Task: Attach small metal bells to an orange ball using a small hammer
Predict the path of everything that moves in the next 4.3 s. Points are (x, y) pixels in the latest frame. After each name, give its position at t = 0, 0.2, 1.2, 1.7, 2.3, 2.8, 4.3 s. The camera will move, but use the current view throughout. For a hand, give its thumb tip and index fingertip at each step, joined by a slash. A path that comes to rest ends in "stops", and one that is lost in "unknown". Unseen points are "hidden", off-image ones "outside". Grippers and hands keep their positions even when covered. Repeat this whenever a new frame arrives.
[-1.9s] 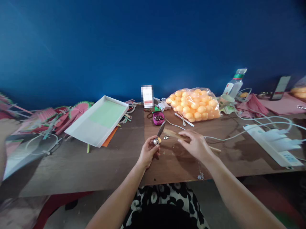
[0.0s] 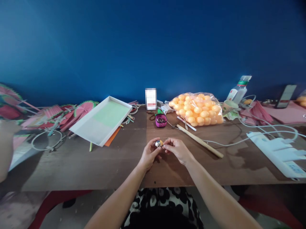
right hand: (163, 146)/(164, 146) (163, 146)/(164, 146) (163, 146)/(164, 148) (162, 147)/(164, 148) (163, 147)/(164, 148) (163, 148)/(164, 148) (191, 136)/(190, 133)

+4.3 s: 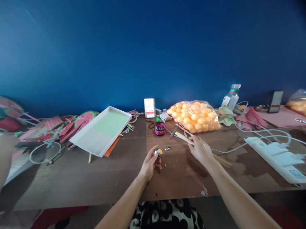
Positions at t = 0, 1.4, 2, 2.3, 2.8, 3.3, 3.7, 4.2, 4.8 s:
small wooden-handled hammer: (195, 144) (189, 147) (197, 149) stops
right hand: (190, 143)/(189, 141) (188, 149)/(187, 143) (179, 148)/(176, 146) (171, 149)/(170, 149) (166, 152)/(166, 153) (164, 153)/(162, 152) (163, 155)/(163, 155) stops

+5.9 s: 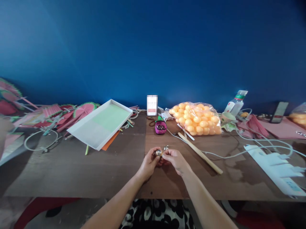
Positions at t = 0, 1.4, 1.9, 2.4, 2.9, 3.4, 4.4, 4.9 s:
small wooden-handled hammer: (197, 151) (197, 151) (197, 150) (185, 158) (185, 158) (195, 149) (199, 150) (199, 150)
left hand: (161, 156)/(160, 150) (161, 156)/(160, 150) (155, 151)/(156, 148) stops
right hand: (162, 156)/(164, 157) (160, 155)/(163, 156) (190, 144)/(190, 142) (182, 159)/(174, 151) (181, 157)/(173, 150) (189, 146)/(187, 140) (170, 148)/(166, 146) (173, 151)/(170, 144)

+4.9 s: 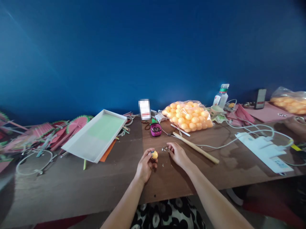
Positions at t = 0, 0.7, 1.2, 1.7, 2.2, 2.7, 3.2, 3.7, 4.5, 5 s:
left hand: (151, 153)/(153, 150) (150, 152)/(153, 149) (154, 154)/(155, 148) (157, 156)/(156, 152) (162, 160)/(158, 149) (161, 161)/(159, 150) (161, 160)/(159, 151) stops
right hand: (171, 151)/(167, 145) (171, 148)/(170, 150) (167, 153)/(167, 153) (164, 157)/(164, 156) (163, 157)/(163, 157) (162, 157)/(162, 159) (162, 158)/(163, 160) (162, 158)/(163, 160) (161, 158)/(163, 159) (160, 157)/(163, 159)

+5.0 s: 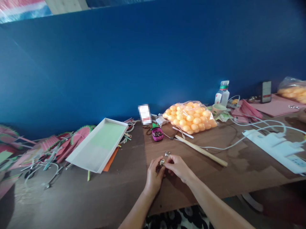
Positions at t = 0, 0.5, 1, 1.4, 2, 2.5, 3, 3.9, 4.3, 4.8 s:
small wooden-handled hammer: (198, 149) (197, 148) (191, 160) (190, 161) (196, 147) (195, 151) stops
left hand: (165, 167)/(163, 158) (164, 165)/(158, 155) (164, 164)/(160, 156) (164, 165)/(161, 158) (157, 161)/(158, 156) (155, 160)/(156, 156) (158, 163)/(156, 153) (160, 163)/(158, 155) (161, 164)/(159, 155) (162, 164)/(158, 154)
right hand: (163, 163)/(167, 165) (190, 145)/(188, 142) (188, 162)/(181, 159) (185, 163)/(177, 160) (189, 144)/(186, 140) (175, 152)/(172, 150) (171, 152)/(170, 154) (166, 163)/(166, 162) stops

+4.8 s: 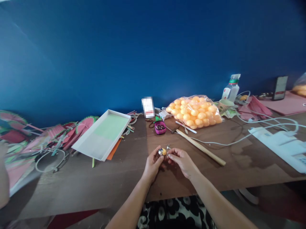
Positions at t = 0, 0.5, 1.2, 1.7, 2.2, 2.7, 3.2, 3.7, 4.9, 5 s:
small wooden-handled hammer: (197, 145) (197, 145) (192, 151) (191, 153) (192, 151) (196, 143) (199, 145) stops
right hand: (168, 155)/(168, 154) (177, 147)/(173, 148) (187, 151)/(184, 146) (184, 153)/(180, 150) (184, 150)/(179, 146) (187, 140)/(186, 135) (183, 140)/(179, 137) (176, 147)/(174, 150) (166, 156)/(167, 157) (167, 156)/(167, 157)

